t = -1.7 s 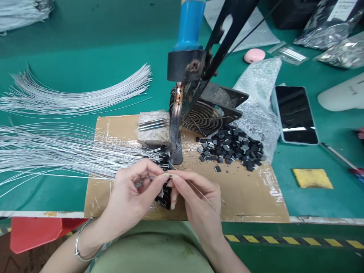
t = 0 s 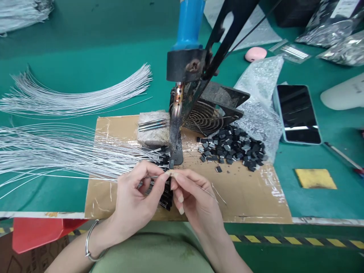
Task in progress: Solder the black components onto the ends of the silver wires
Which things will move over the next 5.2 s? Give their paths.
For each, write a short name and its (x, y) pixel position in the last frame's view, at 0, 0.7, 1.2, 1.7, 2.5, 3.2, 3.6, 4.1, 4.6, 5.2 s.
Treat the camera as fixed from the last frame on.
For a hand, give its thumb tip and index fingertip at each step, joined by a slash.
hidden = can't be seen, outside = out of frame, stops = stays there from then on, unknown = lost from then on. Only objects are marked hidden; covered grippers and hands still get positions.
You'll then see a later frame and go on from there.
thin solder wire: (202, 189) (200, 190) (201, 189) (202, 186) (202, 191) (255, 214) (258, 197) (223, 189) (219, 185) (209, 183)
small black component: (218, 169) (218, 169) (218, 169) (218, 169) (218, 169) (217, 168) (216, 168) (187, 170) (185, 168) (174, 165)
left hand: (163, 175)/(164, 183) (164, 172)/(163, 179) (164, 175)/(164, 183) (163, 177)/(165, 183) (162, 175)/(164, 181) (161, 170)/(162, 172) (160, 169)/(160, 174) (160, 167)/(162, 172) (161, 166)/(162, 169) (168, 169)/(168, 174)
right hand: (176, 175)/(170, 176) (173, 176)/(170, 176) (175, 176)/(171, 179) (175, 177)/(172, 181) (175, 176)/(172, 178) (218, 167)/(220, 169) (217, 168)/(221, 167) (187, 168)/(188, 169) (187, 164)/(186, 165) (176, 164)/(175, 164)

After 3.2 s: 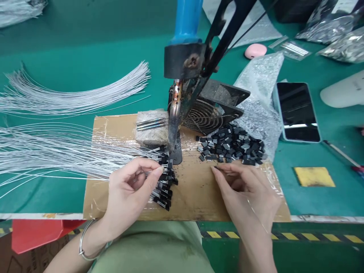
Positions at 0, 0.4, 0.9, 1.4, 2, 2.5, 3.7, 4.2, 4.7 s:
thin solder wire: (254, 213) (258, 197) (222, 189) (219, 185) (209, 183) (208, 184) (193, 165) (206, 194) (206, 191)
small black component: (216, 168) (216, 168) (187, 170) (185, 168) (173, 165) (173, 165) (172, 161) (173, 155) (172, 154)
left hand: (160, 170)/(161, 173) (159, 169)/(159, 174) (159, 168)/(161, 172) (160, 166)/(161, 169) (167, 169)/(167, 174) (166, 169)/(167, 176) (166, 164)/(165, 169) (166, 159)/(166, 164) (167, 155)/(165, 160)
right hand: (217, 166)/(220, 168) (216, 168)/(220, 166) (186, 168)/(188, 169) (186, 164)/(185, 165) (175, 164)/(174, 164) (175, 165)/(174, 166) (202, 167)/(195, 150) (182, 170)/(186, 178) (182, 166)/(188, 178)

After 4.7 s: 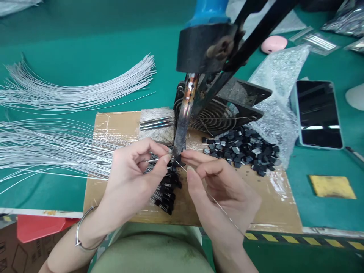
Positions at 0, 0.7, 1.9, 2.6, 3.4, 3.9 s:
right hand: (187, 170)/(193, 184) (189, 170)/(193, 185) (185, 173)/(188, 184) (184, 173)/(187, 182) stops

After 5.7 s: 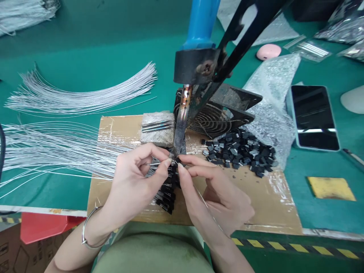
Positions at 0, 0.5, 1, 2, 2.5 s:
thin solder wire: (204, 202) (204, 202) (209, 199) (212, 202) (211, 203)
right hand: (181, 170)/(183, 174) (180, 170)/(182, 174) (189, 167)/(191, 170) (189, 176)/(191, 185) (189, 176)/(192, 186)

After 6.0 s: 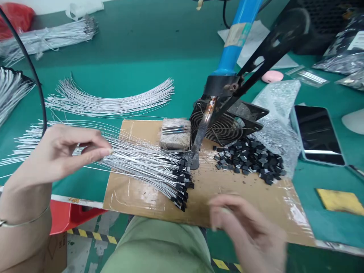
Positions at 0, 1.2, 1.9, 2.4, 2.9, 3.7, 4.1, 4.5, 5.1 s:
thin solder wire: hidden (209, 213) (214, 204) (222, 204) (224, 184) (220, 195) stops
small bunch of silver wires: hidden (134, 176) (131, 170) stops
left hand: (108, 151)/(108, 157) (151, 182)/(151, 178) (185, 181)/(181, 192) (185, 177)/(183, 185) (185, 176)/(182, 184) (184, 176)/(180, 185) (185, 178)/(181, 187) (183, 176)/(180, 185) (185, 174)/(183, 182)
right hand: (207, 209)/(204, 205) (185, 197)/(186, 205) (191, 184)/(189, 193) (198, 180)/(190, 190) (230, 174)/(206, 182) (192, 178)/(187, 180) (193, 179)/(189, 184) (197, 178)/(190, 180) (197, 174)/(191, 176)

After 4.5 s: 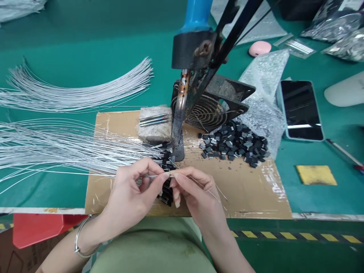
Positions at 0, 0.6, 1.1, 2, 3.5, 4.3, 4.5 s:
thin solder wire: (203, 187) (201, 189) (201, 189) (205, 186) (259, 199) (213, 189) (212, 189)
small black component: hidden hidden hidden hidden (218, 169) (173, 169) (172, 169)
left hand: (164, 174)/(162, 183) (166, 171)/(165, 180) (165, 172)/(163, 180) (165, 175)/(165, 181) (162, 172)/(165, 176) stops
right hand: (177, 176)/(171, 178) (178, 171)/(171, 174) (174, 174)/(170, 174) (177, 176)/(174, 180) (218, 163)/(223, 166) (177, 168)/(176, 164) (176, 169)/(175, 164)

